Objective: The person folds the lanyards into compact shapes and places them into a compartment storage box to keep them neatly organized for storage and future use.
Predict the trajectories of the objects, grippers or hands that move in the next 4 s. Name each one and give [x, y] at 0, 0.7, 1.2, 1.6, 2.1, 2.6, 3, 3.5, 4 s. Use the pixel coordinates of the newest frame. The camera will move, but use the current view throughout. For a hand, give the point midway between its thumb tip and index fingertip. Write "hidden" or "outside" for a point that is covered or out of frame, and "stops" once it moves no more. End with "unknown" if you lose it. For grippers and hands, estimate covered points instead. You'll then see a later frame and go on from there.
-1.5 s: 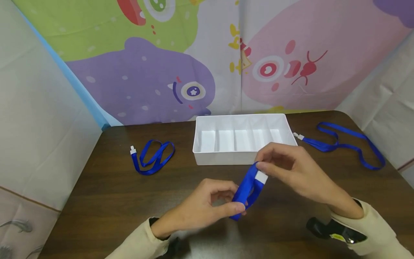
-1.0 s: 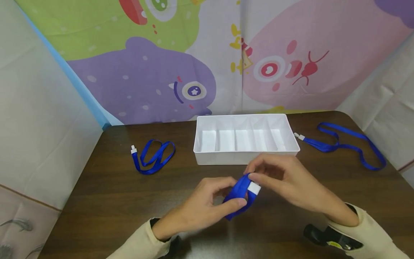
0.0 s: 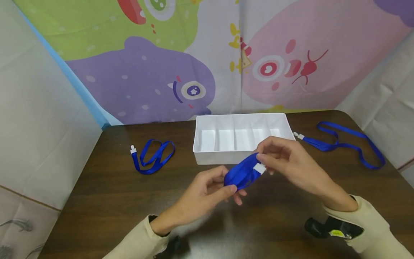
blue lanyard with white clip: [244, 173] [245, 169] [242, 182] [240, 186] [244, 189] [235, 160] [265, 145] [271, 134] [260, 139]
left hand: [233, 185] [235, 184] [234, 188] [234, 189] [234, 188] [221, 168] [212, 164] [190, 155] [179, 163]
right hand: [254, 155] [256, 151] [251, 165] [252, 167] [255, 169] [280, 148] [330, 111] [357, 99] [344, 107]

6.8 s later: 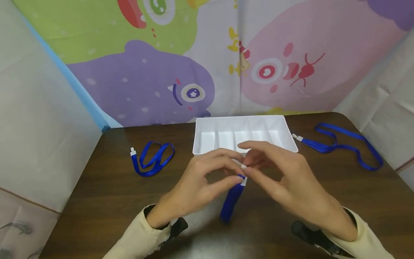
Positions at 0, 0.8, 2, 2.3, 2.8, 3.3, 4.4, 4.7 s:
blue lanyard with white clip: [232, 197] [226, 179] [229, 156] [232, 153] [234, 166] [244, 172] [252, 160] [252, 155]
left hand: [238, 175] [212, 146] [194, 131] [197, 145] [212, 160] [232, 167] [236, 160] [226, 156]
right hand: [237, 159] [218, 171] [234, 164] [249, 160] [251, 166] [258, 167] [269, 160] [274, 156]

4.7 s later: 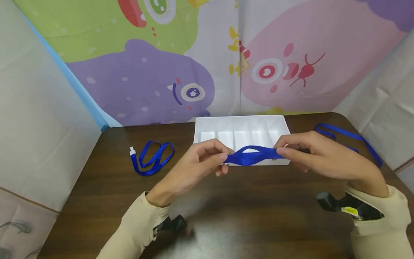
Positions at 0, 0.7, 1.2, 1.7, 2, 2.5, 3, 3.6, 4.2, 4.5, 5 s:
blue lanyard with white clip: [252, 155] [244, 150] [245, 151] [251, 149] [257, 153] [263, 155] [266, 153] [271, 157] [269, 156] [265, 165] [256, 174]
left hand: [226, 156] [207, 146] [202, 156] [210, 160] [220, 176] [234, 186] [242, 186] [253, 194] [255, 196] [256, 197] [249, 176]
right hand: [274, 156] [278, 150] [279, 146] [286, 131] [288, 122] [282, 117] [282, 116] [282, 115] [275, 112] [269, 131] [254, 173]

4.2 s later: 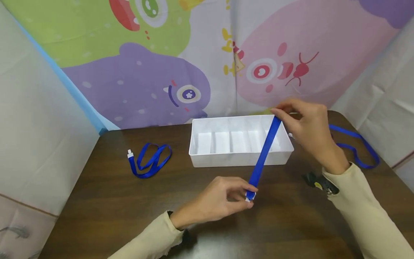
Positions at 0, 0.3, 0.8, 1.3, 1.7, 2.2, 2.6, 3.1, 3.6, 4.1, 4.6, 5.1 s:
blue lanyard with white clip: [263, 155] [259, 165] [250, 174] [246, 185] [248, 183] [249, 178] [249, 179] [245, 177] stops
left hand: [251, 196] [251, 198] [244, 177] [244, 180] [244, 185] [239, 182] [234, 178] [230, 181] [232, 182] [232, 175] [229, 178] [225, 182]
right hand: [269, 112] [262, 130] [247, 173] [239, 185] [237, 194] [251, 159] [255, 175] [258, 170] [254, 163] [256, 164] [258, 169] [258, 170]

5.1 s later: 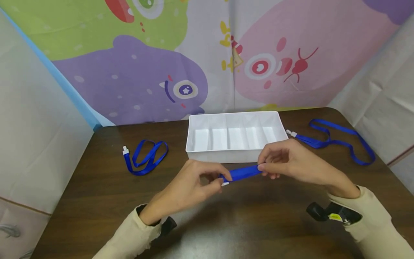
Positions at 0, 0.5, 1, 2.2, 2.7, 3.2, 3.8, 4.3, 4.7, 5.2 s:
blue lanyard with white clip: [242, 173] [241, 173] [241, 173] [246, 170] [236, 174] [236, 173] [234, 168] [227, 166] stops
left hand: [223, 180] [227, 174] [229, 182] [235, 182] [235, 178] [232, 171] [231, 167] [223, 162] [223, 165] [221, 164]
right hand: [256, 167] [257, 166] [251, 159] [252, 155] [242, 171] [231, 183] [228, 181] [222, 172] [226, 174] [229, 176]

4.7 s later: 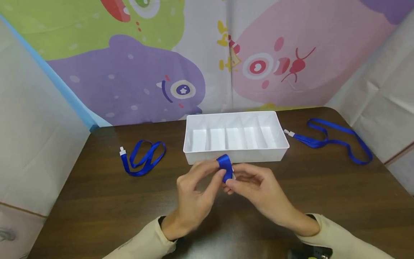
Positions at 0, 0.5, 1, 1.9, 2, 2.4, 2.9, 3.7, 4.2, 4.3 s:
blue lanyard with white clip: [226, 168] [227, 169] [227, 177] [230, 185] [230, 187] [232, 181] [273, 135] [270, 143] stops
left hand: [221, 166] [219, 165] [226, 173] [225, 187] [225, 188] [226, 179] [204, 153] [203, 158] stops
right hand: [224, 174] [227, 177] [231, 176] [236, 184] [235, 187] [239, 179] [274, 140] [263, 141] stops

